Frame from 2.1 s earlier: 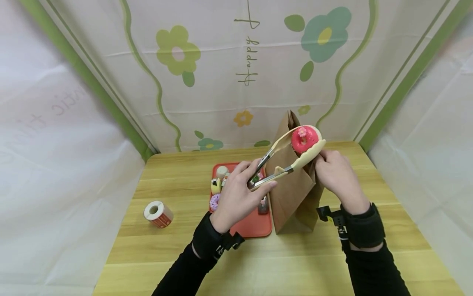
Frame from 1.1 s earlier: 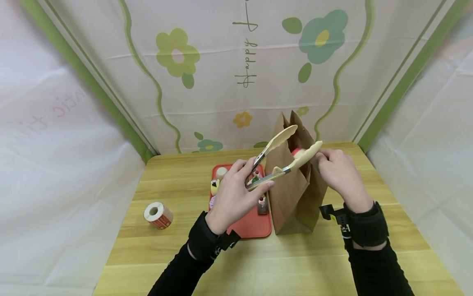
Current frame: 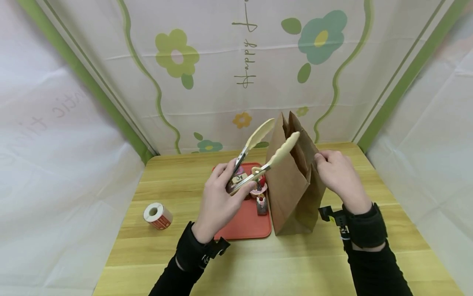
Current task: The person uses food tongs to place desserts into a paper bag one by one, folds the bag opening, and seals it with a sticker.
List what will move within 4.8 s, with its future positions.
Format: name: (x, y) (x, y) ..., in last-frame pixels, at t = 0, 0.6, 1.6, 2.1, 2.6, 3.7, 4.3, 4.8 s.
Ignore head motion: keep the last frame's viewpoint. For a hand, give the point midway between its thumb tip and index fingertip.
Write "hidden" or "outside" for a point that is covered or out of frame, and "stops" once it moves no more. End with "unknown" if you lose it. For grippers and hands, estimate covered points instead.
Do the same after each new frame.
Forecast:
cream-tipped metal food tongs: (256, 159) (214, 196) (228, 219) (236, 221) (243, 221) (246, 223) (246, 222) (242, 222)
left hand: (247, 173) (207, 208) (222, 233) (231, 235) (240, 232) (241, 235) (241, 234) (236, 234)
right hand: (322, 161) (318, 161) (317, 162) (326, 159) (319, 158) (311, 161) stops

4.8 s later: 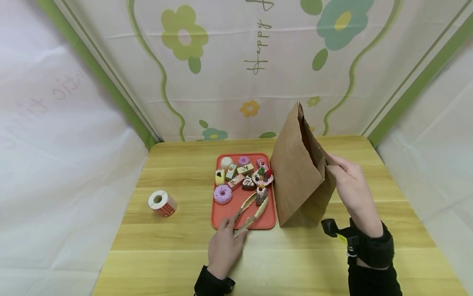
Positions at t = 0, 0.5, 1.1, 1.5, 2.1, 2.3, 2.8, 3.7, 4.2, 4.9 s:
cream-tipped metal food tongs: (248, 215) (244, 216) (234, 204) (239, 191) (267, 158) (275, 157) (277, 153) (280, 150) (280, 150) (250, 167)
brown paper bag: (302, 170) (302, 171) (302, 172) (302, 170) (303, 173) (304, 173) (306, 173) (311, 173) stops
cherry-topped cake slice: (262, 196) (259, 195) (253, 179) (263, 160) (303, 124) (315, 121) (312, 127) (316, 133) (319, 135) hidden
left hand: (242, 226) (237, 229) (230, 216) (234, 200) (259, 171) (268, 165) (267, 164) (267, 160) (267, 160) (240, 177)
right hand: (324, 156) (326, 157) (328, 157) (327, 154) (331, 154) (331, 154) (334, 155) (336, 155) (343, 152) (341, 146)

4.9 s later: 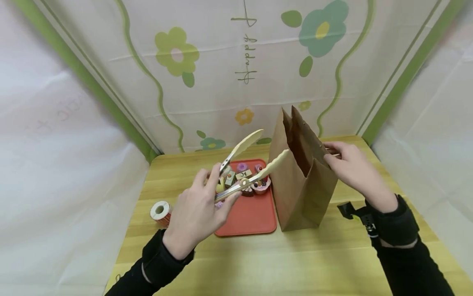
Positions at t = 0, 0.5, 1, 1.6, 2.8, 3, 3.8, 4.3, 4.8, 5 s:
cream-tipped metal food tongs: (239, 172) (212, 198) (203, 214) (204, 214) (206, 214) (206, 214) (205, 214) (205, 213) (211, 212) (213, 210)
large purple sprinkled donut: (220, 203) (220, 203) (220, 203) (220, 203) (223, 201) (224, 201) (223, 200) (223, 197) (230, 191) (233, 189)
left hand: (229, 182) (205, 208) (196, 225) (197, 222) (199, 223) (199, 223) (198, 226) (197, 225) (204, 223) (207, 221)
right hand: (326, 147) (321, 151) (317, 152) (317, 153) (313, 149) (314, 151) (313, 147) (314, 150) (314, 149) (318, 154)

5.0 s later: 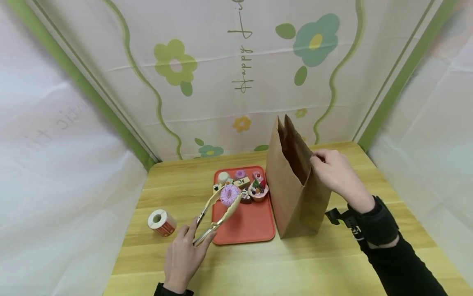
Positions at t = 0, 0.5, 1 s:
cream-tipped metal food tongs: (211, 217) (215, 212) (220, 197)
large purple sprinkled donut: (231, 196) (235, 187) (241, 169)
left hand: (205, 228) (210, 222) (215, 206)
right hand: (314, 161) (317, 159) (325, 169)

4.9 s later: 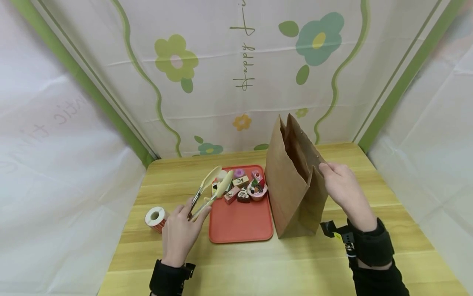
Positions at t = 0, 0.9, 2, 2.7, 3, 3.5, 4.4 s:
cream-tipped metal food tongs: (206, 196) (210, 211) (214, 210) (209, 205) (209, 204) (211, 199) (252, 177)
pink layered cake slice: (231, 195) (231, 195) (230, 192) (225, 180) (227, 174) (231, 166) (282, 141)
left hand: (201, 204) (202, 219) (208, 219) (203, 216) (203, 215) (206, 211) (242, 192)

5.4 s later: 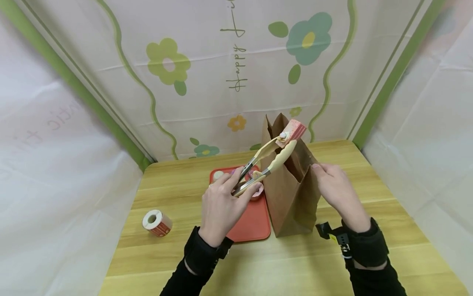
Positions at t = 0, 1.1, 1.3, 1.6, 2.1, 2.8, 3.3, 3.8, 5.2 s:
cream-tipped metal food tongs: (259, 167) (214, 202) (218, 213) (228, 217) (228, 215) (226, 214) (223, 214) (217, 214) (216, 204)
chocolate cake with white topping: (240, 195) (240, 195) (240, 195) (240, 195) (240, 195) (237, 193) (234, 192) (229, 187) (233, 169)
left hand: (252, 179) (210, 210) (214, 224) (222, 229) (224, 227) (222, 224) (219, 225) (212, 226) (211, 219)

